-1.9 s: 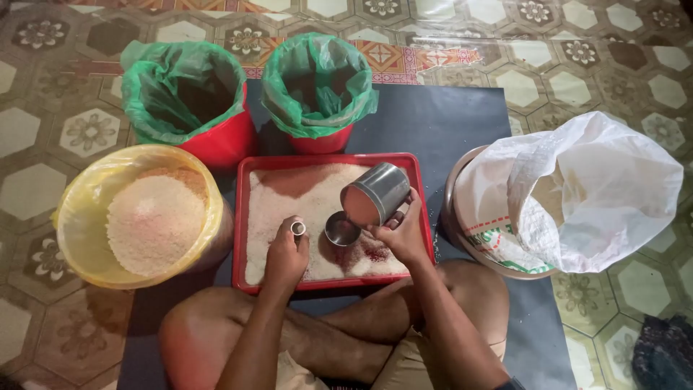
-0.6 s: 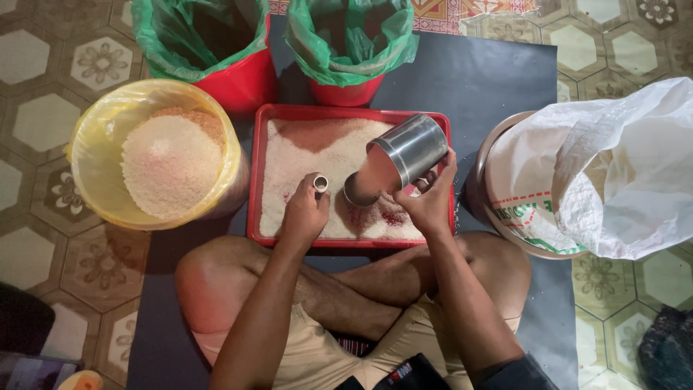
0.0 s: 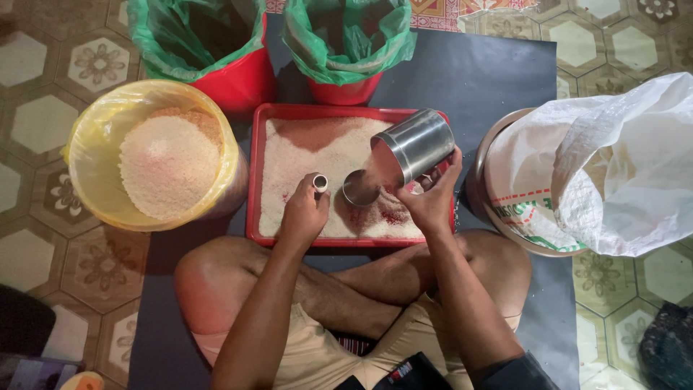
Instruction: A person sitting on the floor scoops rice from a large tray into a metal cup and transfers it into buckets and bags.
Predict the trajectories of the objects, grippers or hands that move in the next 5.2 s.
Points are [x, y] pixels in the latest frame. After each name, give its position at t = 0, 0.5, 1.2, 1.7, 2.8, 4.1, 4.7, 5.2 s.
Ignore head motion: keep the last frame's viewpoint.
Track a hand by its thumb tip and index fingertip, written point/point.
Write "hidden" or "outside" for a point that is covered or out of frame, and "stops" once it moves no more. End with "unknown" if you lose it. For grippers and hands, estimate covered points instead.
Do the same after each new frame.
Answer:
large steel cup: [414, 146] [413, 146] [412, 147] [412, 146] [413, 146] [406, 151] [404, 152] [400, 153]

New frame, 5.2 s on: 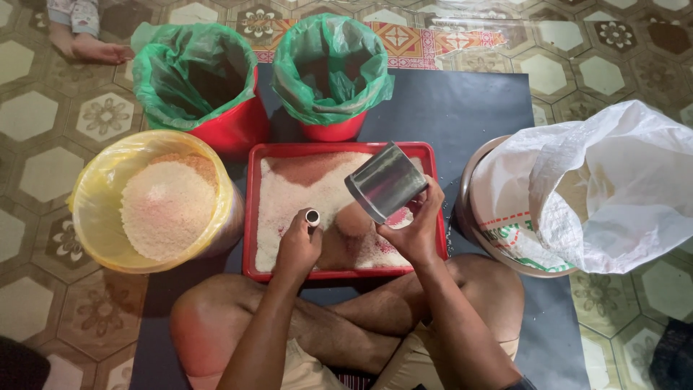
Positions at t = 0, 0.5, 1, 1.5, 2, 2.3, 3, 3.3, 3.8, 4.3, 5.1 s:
large steel cup: [386, 182] [376, 187] [389, 183] [407, 190] [403, 193] [408, 185] [414, 184] stops
short white pipe: [312, 218] [310, 218] [309, 216] [306, 209] [321, 206] [361, 221] [364, 225] [332, 207] [351, 217] [366, 226] [357, 252]
left hand: [322, 229]/[315, 216] [321, 227]/[312, 212] [319, 225]/[311, 210] [317, 219]/[308, 209] [316, 230]/[315, 217] [365, 248]/[357, 233] [361, 247]/[339, 228] [339, 229]/[321, 224] [355, 235]/[339, 233] [364, 247]/[351, 244] [356, 263]/[335, 245]
right hand: [375, 221]/[429, 176] [373, 222]/[418, 179] [379, 209]/[426, 179] [406, 195]/[436, 197] [402, 218]/[403, 212] [401, 214]/[407, 205] stops

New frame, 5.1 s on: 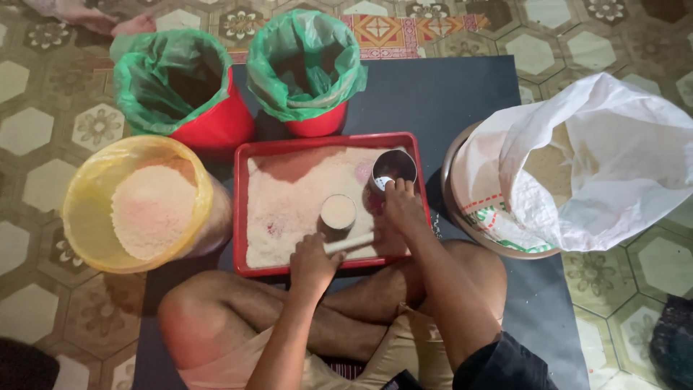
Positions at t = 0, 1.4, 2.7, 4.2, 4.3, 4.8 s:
small steel cup: [338, 213] [165, 183] [166, 192] [151, 192] [153, 190] [158, 190]
left hand: [344, 255]/[324, 239] [175, 179]/[108, 166] [132, 183]/[138, 173] [106, 185]/[123, 180] [109, 184]/[123, 175] [112, 189]/[129, 178]

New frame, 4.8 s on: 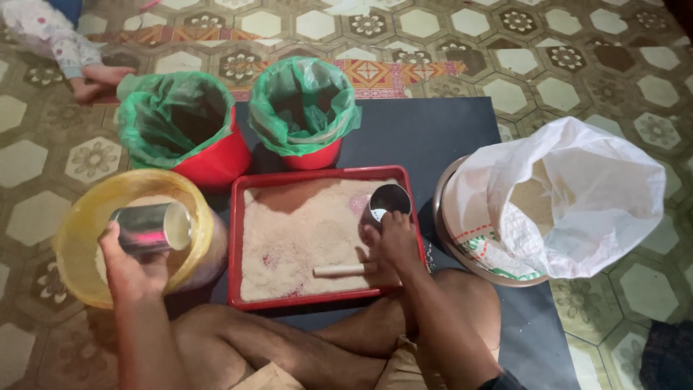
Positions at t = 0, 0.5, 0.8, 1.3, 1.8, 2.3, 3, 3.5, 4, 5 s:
large steel cup: [389, 206] [393, 214] [388, 220] [387, 213] [384, 209] [381, 215] [391, 203] [394, 202] [354, 216] [386, 188]
small steel cup: [152, 227] [159, 229] [159, 229] [155, 229] [164, 229] [230, 226] [294, 239] [299, 239] [319, 230] [270, 217]
left hand: [108, 228]/[124, 216] [114, 232]/[134, 215] [110, 225]/[130, 225] [107, 228]/[128, 224] [116, 221]/[135, 222] [193, 213]/[204, 210] [284, 226]/[283, 238] [315, 246]/[284, 228] [334, 235]/[307, 222] [291, 222]/[252, 205]
right hand: [368, 227]/[383, 224] [404, 225]/[416, 218] [387, 232]/[391, 231] [399, 224]/[397, 225] [389, 201]/[385, 212] [393, 202]/[402, 206] [372, 216]/[420, 195] [371, 226]/[418, 192] [338, 244]/[377, 206] [362, 203]/[411, 184]

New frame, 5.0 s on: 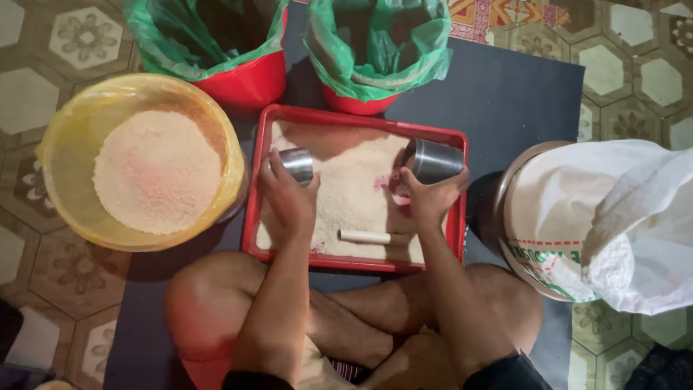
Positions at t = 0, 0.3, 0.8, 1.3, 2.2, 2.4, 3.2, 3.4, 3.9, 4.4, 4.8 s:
large steel cup: [436, 161] [375, 161] [399, 177] [395, 198] [418, 200] [429, 199] [430, 198] [438, 203] [427, 192] [419, 170] [416, 171]
small steel cup: [293, 166] [320, 168] [331, 169] [330, 194] [335, 198] [346, 198] [371, 192] stops
left hand: [318, 177]/[276, 149] [341, 183]/[306, 150] [350, 181]/[310, 146] [353, 209]/[316, 179] [340, 211]/[333, 179] [351, 218]/[358, 200] [336, 249]/[337, 232] [339, 247]/[337, 227] [339, 242]/[328, 226] [339, 230]/[336, 220] [340, 227]/[332, 188]
right hand: [400, 171]/[464, 164] [343, 183]/[403, 159] [407, 177]/[414, 180] [361, 213]/[429, 194] [439, 206]/[423, 209] [451, 209]/[431, 207] [443, 218]/[439, 202] [438, 209]/[449, 207] [431, 200]/[453, 202] [424, 184]/[449, 169] [423, 176]/[448, 171]

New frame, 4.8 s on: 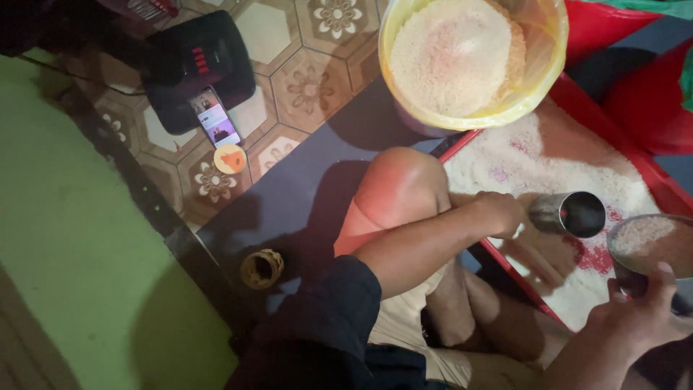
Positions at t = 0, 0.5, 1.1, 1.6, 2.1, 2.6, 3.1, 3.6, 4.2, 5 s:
large steel cup: [653, 258] [645, 255] outside [692, 300] [690, 304] [692, 308] outside [692, 296] [691, 295] outside
left hand: [524, 237]/[536, 203] [503, 231]/[510, 217] [509, 249]/[512, 229] [504, 258]/[497, 236] [501, 259]/[494, 238] [500, 262]/[492, 242] [500, 262]/[490, 242] [504, 260]/[494, 240] [461, 282]/[450, 273] [444, 273]/[428, 260]
right hand: [664, 269]/[688, 286] [661, 271]/[670, 273] [665, 286]/outside [661, 289]/outside [658, 291]/outside [660, 290]/outside [662, 290]/outside [642, 281]/outside [643, 279]/outside [667, 300]/outside

